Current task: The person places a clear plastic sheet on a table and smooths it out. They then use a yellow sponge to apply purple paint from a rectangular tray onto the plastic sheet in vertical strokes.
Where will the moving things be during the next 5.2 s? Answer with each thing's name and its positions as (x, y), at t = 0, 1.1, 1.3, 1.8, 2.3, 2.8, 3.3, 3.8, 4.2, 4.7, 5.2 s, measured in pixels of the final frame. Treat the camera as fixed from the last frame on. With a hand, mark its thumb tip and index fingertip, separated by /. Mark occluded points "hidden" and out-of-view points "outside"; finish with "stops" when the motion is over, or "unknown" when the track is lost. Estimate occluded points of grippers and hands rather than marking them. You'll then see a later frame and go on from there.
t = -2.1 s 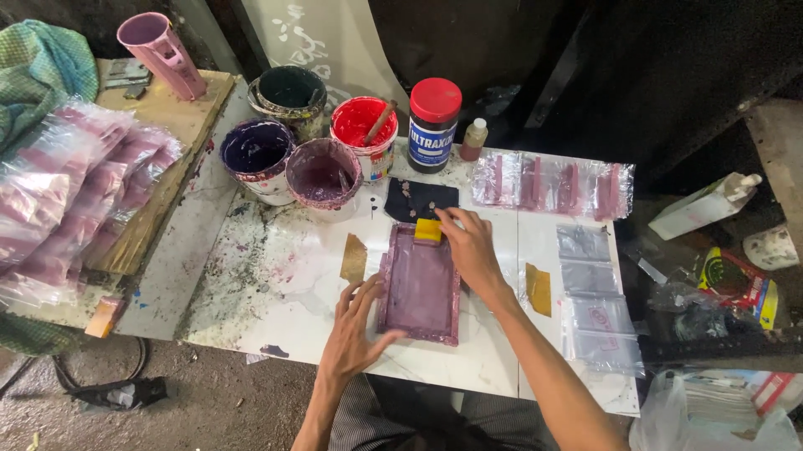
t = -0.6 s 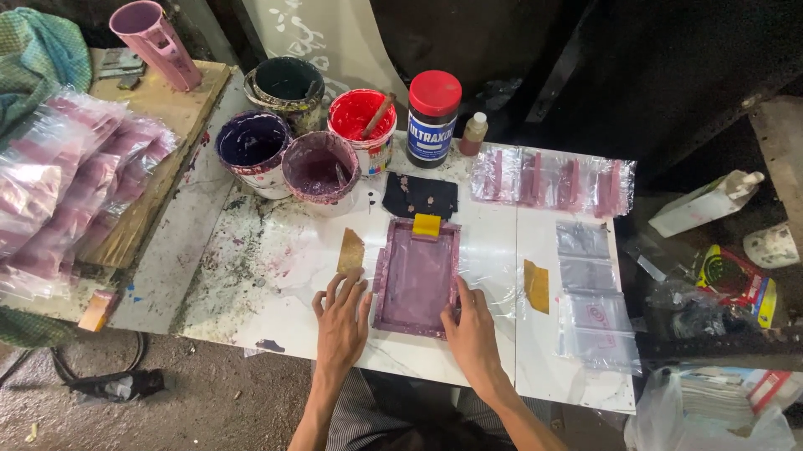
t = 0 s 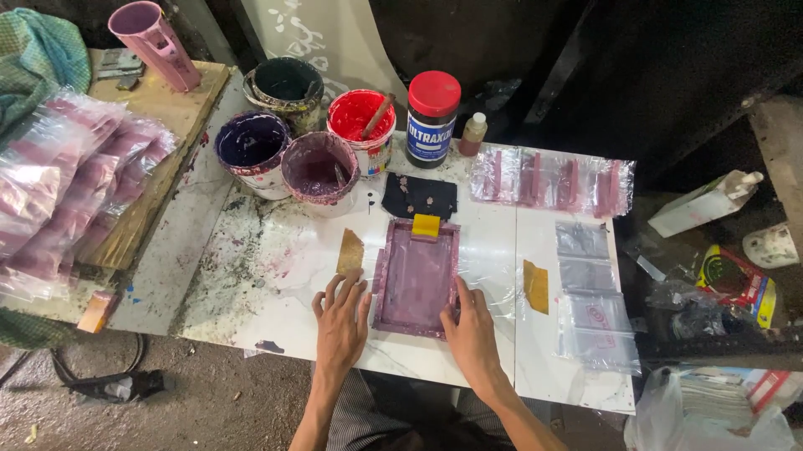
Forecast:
purple-stained rectangular screen frame (tray): (417, 278) (467, 287) stops
yellow sponge squeegee: (425, 227) (425, 227) (425, 227) (425, 227) (425, 227) (425, 227) (425, 227) (425, 227) (467, 231) (461, 308) (463, 246)
left hand: (368, 298)/(369, 288) (369, 298)/(369, 288) (368, 298)/(369, 288) (367, 298)/(368, 287) (367, 298)/(368, 287) (367, 298)/(368, 288) (368, 298)/(368, 287) (431, 346)/(423, 301) (450, 346)/(429, 307) stops
right hand: (447, 309)/(457, 276) (498, 320)/(509, 288) (492, 319)/(503, 287) (492, 318)/(502, 286) (492, 317)/(501, 285) (493, 317)/(502, 284) (492, 316)/(501, 284) (492, 257)/(496, 234) (471, 234)/(467, 221) (474, 329)/(462, 313) (469, 250)/(462, 245)

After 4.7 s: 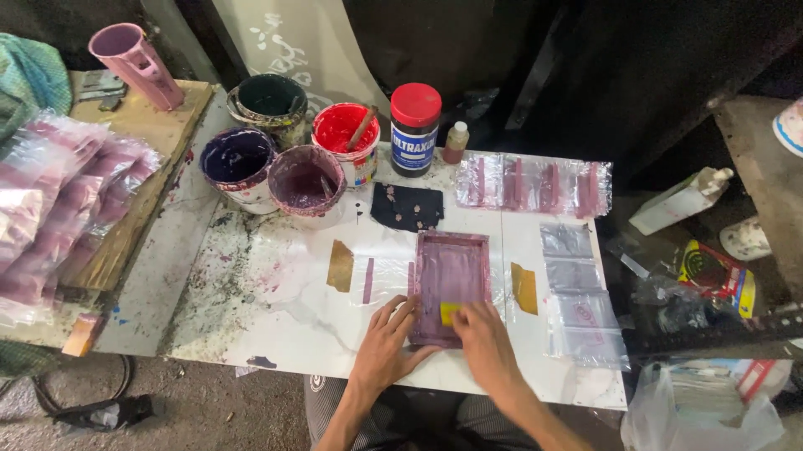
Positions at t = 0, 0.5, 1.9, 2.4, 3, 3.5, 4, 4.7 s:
yellow sponge squeegee: (452, 313) (451, 251) (441, 243) (435, 312) (441, 336) (465, 260) (461, 241) (459, 285)
right hand: (465, 333)/(452, 318) (456, 255)/(450, 250) (454, 249)/(442, 248) (450, 332)/(437, 309) (463, 343)/(442, 329) (472, 256)/(467, 265) (468, 244)/(462, 247) (474, 300)/(459, 284)

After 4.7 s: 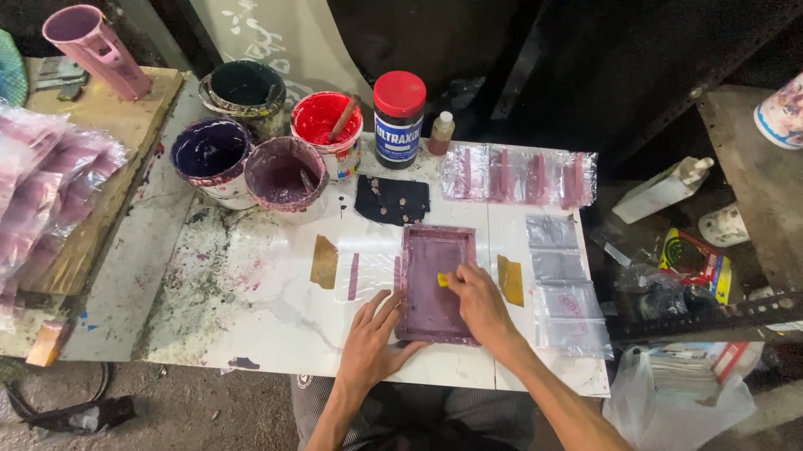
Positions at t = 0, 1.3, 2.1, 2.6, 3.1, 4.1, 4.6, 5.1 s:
yellow sponge squeegee: (445, 279) (436, 235) (433, 317) (447, 258) (440, 232) (450, 236) stops
left hand: (429, 344)/(405, 309) (429, 344)/(406, 309) (428, 344)/(404, 308) (429, 345)/(404, 307) (428, 344)/(406, 306) (379, 320)/(383, 301) stops
right hand: (461, 294)/(446, 278) (446, 237)/(438, 232) (453, 327)/(435, 314) (452, 257)/(446, 242) (442, 233)/(435, 219) (468, 312)/(476, 283) stops

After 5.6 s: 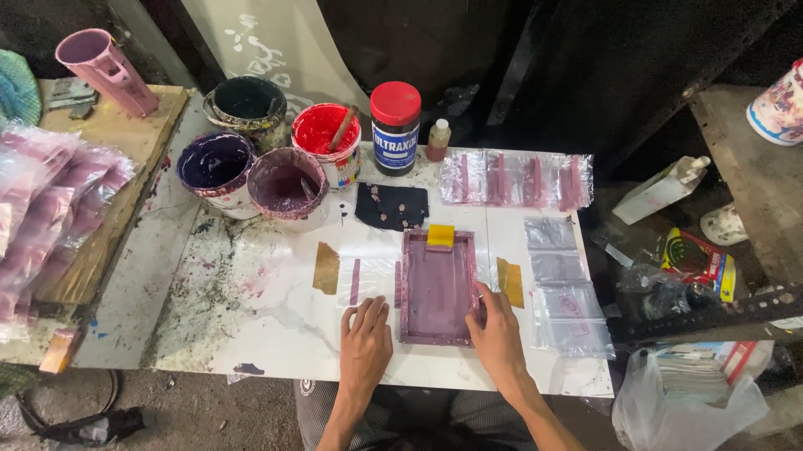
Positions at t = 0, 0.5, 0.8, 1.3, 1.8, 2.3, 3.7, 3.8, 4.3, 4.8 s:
purple-stained rectangular screen frame (tray): (438, 287) (459, 279) (485, 284) stops
yellow sponge squeegee: (440, 236) (440, 236) (440, 236) (440, 236) (440, 236) (440, 236) (483, 232) (484, 231) (485, 235) (487, 306)
left hand: (380, 323)/(386, 307) (378, 322)/(386, 305) (378, 322)/(385, 305) (376, 320)/(385, 306) (377, 320)/(385, 306) (375, 321)/(384, 307) (476, 347)/(456, 299) (477, 346)/(457, 298) (478, 346)/(455, 297) (477, 346)/(454, 303)
right hand: (470, 314)/(476, 282) (490, 308)/(498, 275) (519, 309)/(526, 281) (515, 317)/(520, 287) (516, 316)/(521, 288) (515, 316)/(520, 287) (484, 243)/(480, 221) (486, 241)/(481, 220) (484, 244)/(481, 233) (492, 325)/(482, 311)

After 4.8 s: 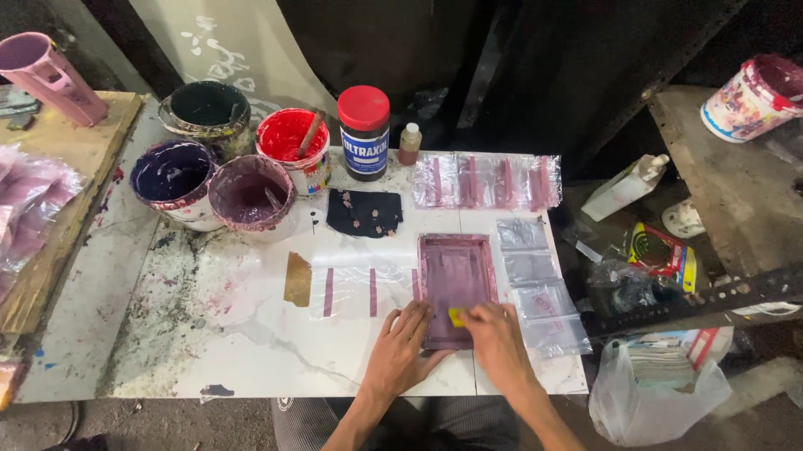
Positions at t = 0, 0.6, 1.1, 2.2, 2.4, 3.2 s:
yellow sponge squeegee: (458, 317) (452, 248) (457, 308) (454, 258) (458, 292) (459, 255)
right hand: (468, 329)/(458, 316) (463, 252)/(451, 247) (471, 315)/(453, 310) (467, 265)/(453, 256) (470, 302)/(456, 292) (468, 257)/(455, 256)

